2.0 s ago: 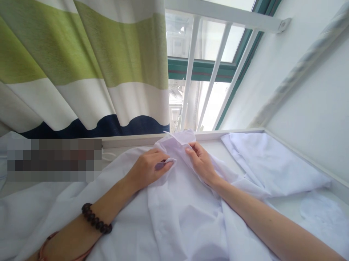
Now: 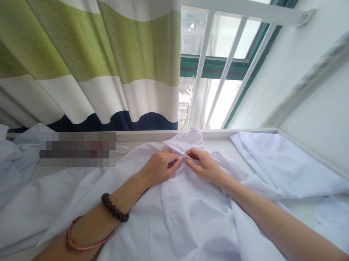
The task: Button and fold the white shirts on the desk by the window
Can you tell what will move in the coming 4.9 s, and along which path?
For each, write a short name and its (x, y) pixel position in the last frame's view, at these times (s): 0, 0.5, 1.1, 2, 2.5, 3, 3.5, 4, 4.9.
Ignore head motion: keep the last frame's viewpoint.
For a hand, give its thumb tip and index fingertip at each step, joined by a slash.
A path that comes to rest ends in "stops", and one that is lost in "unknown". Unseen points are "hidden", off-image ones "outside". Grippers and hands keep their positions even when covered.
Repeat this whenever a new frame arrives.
left hand: (181, 161)/(179, 168) (180, 158)/(180, 160) (179, 156)/(181, 158) (180, 159)/(181, 159) (180, 158)/(180, 158) (183, 159)/(181, 159) (181, 160)/(182, 160) stops
right hand: (185, 159)/(186, 161) (186, 159)/(184, 160) (187, 161)/(186, 161) (184, 161)/(184, 161) (183, 161)/(184, 162) (183, 162)/(184, 162) (184, 162)/(185, 163) (185, 162)/(184, 162) (184, 166)/(184, 165)

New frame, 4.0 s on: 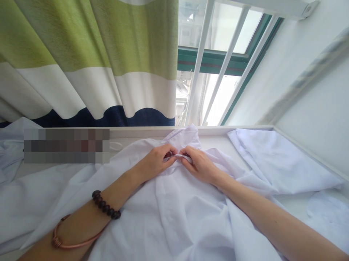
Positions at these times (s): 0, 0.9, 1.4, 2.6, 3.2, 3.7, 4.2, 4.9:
left hand: (177, 157)/(177, 157) (178, 157)/(177, 159) (178, 159)/(177, 160) (175, 157)/(176, 158) (176, 157)/(175, 160) (174, 158)/(179, 157) (169, 150)/(173, 150) (175, 161)/(177, 161)
right hand: (181, 159)/(180, 159) (180, 164)/(180, 162) (179, 161)/(181, 163) (180, 160)/(183, 162) (183, 160)/(182, 160) (182, 159)/(181, 160) (183, 160)/(181, 160) (185, 163)/(186, 165)

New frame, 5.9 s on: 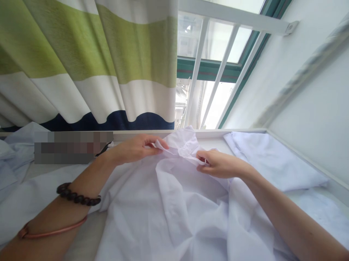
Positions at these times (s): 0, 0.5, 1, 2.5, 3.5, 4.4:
white button-up shirt: (179, 199) (180, 204) (190, 221) (196, 239) (198, 244) (199, 246)
left hand: (162, 144)/(162, 143) (178, 142)/(169, 142) (184, 157)/(178, 157) (195, 195)/(190, 188) (197, 194)/(192, 188) (196, 191)/(190, 188)
right hand: (202, 168)/(206, 167) (201, 165)/(199, 163) (198, 152)/(193, 151) (201, 178)/(207, 183) (195, 190)/(200, 188) (200, 191)/(201, 188)

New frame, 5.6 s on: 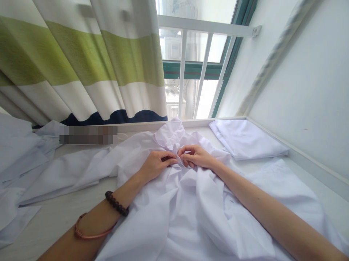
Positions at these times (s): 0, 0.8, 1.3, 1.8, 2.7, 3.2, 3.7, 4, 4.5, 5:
right hand: (180, 158)/(179, 158) (180, 160)/(181, 161) (179, 162)/(183, 164) (178, 157)/(181, 159) (177, 157)/(178, 160) (179, 155)/(182, 161) (179, 155)/(182, 162) (179, 155)/(182, 162) (180, 160)/(183, 164) (181, 157)/(182, 160)

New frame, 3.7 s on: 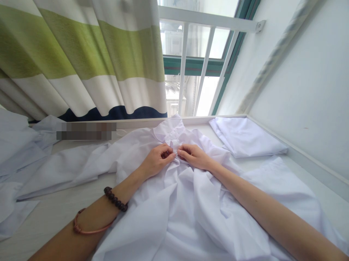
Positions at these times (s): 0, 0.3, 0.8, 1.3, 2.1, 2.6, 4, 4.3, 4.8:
left hand: (177, 155)/(173, 159) (177, 155)/(173, 158) (177, 157)/(175, 161) (175, 152)/(174, 155) (177, 167)/(167, 165) (171, 153)/(170, 152) unknown
right hand: (178, 152)/(181, 159) (178, 152)/(181, 159) (179, 156)/(182, 160) (180, 154)/(181, 157) (195, 169)/(198, 165) (186, 146)/(199, 153) (178, 153)/(178, 152) (173, 163)/(175, 162) (177, 156)/(182, 153)

